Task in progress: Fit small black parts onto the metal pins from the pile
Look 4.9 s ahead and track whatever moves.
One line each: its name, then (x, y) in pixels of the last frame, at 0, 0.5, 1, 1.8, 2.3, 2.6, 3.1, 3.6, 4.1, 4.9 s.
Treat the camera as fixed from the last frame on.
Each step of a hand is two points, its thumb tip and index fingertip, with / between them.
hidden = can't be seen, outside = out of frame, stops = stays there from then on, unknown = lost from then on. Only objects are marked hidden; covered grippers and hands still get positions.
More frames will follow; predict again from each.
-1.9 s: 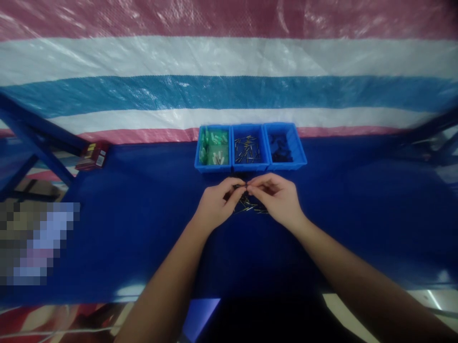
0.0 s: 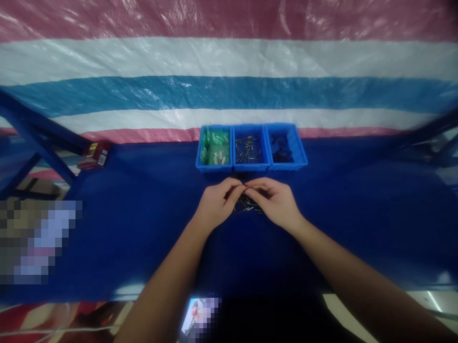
right hand: (246, 192)/(246, 186) (248, 190)/(247, 188) (251, 184)/(253, 201) (250, 186)/(251, 192) (247, 189)/(248, 196) (248, 190)/(248, 193) (247, 190)/(246, 189) stops

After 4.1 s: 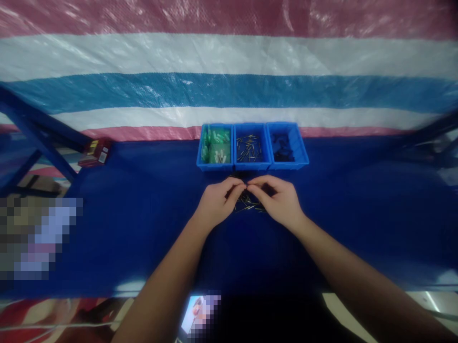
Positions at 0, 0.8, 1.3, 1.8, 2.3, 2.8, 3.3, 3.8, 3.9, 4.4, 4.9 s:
thin metal pin: (246, 185) (247, 184) (248, 185) (248, 186) (249, 185) (250, 184) (258, 183) hidden hidden hidden hidden
left hand: (243, 188)/(244, 187) (241, 187)/(241, 188) (244, 189)/(244, 187) (240, 187)/(241, 190) (243, 189)/(243, 185) (241, 188)/(242, 183) (237, 184)/(240, 183) (238, 185)/(241, 185) (239, 185)/(241, 186) (245, 191)/(247, 190) (249, 195)/(248, 187)
right hand: (249, 187)/(249, 185) (250, 187)/(248, 185) (252, 184)/(252, 194) (252, 184)/(252, 196) (254, 181)/(253, 193) (256, 178)/(256, 191) (262, 171)/(258, 164) (261, 182)/(253, 178) (261, 182)/(253, 179) (257, 181)/(254, 177) (251, 188)/(247, 177)

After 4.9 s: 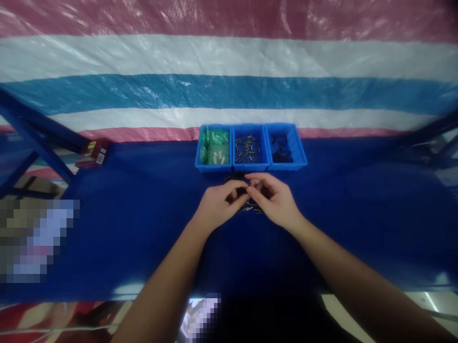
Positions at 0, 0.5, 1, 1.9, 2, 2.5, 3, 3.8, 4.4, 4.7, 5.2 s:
left hand: (247, 196)/(247, 188) (243, 193)/(243, 186) (235, 185)/(235, 180) (242, 190)/(242, 183) (242, 190)/(241, 182) (240, 190)/(240, 190) (241, 191)/(242, 190) (243, 192)/(243, 191) (243, 191)/(243, 185) (242, 189)/(242, 187) (242, 189)/(242, 190)
right hand: (249, 189)/(246, 178) (248, 188)/(248, 184) (252, 215)/(250, 220) (249, 187)/(249, 184) (250, 186)/(249, 183) (247, 190)/(246, 186) stops

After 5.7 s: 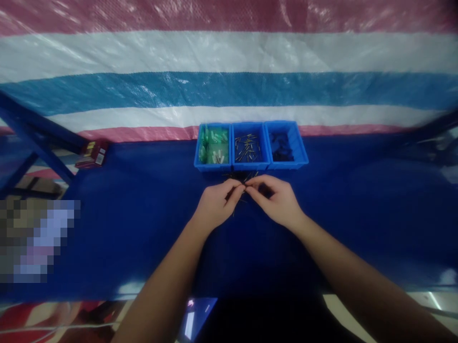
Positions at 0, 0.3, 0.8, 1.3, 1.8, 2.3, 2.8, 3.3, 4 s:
left hand: (242, 189)/(242, 189) (242, 191)/(243, 184) (243, 191)/(243, 185) (242, 190)/(243, 188) (246, 194)/(247, 186) (244, 193)/(244, 187) (239, 188)/(241, 193) (235, 185)/(239, 189) (233, 183)/(235, 184)
right hand: (249, 189)/(246, 185) (249, 188)/(247, 186) (249, 187)/(247, 185) (250, 188)/(246, 186) (250, 187)/(248, 182) (247, 188)/(249, 185) (251, 183)/(252, 183) (263, 174)/(261, 173) (249, 188)/(241, 182)

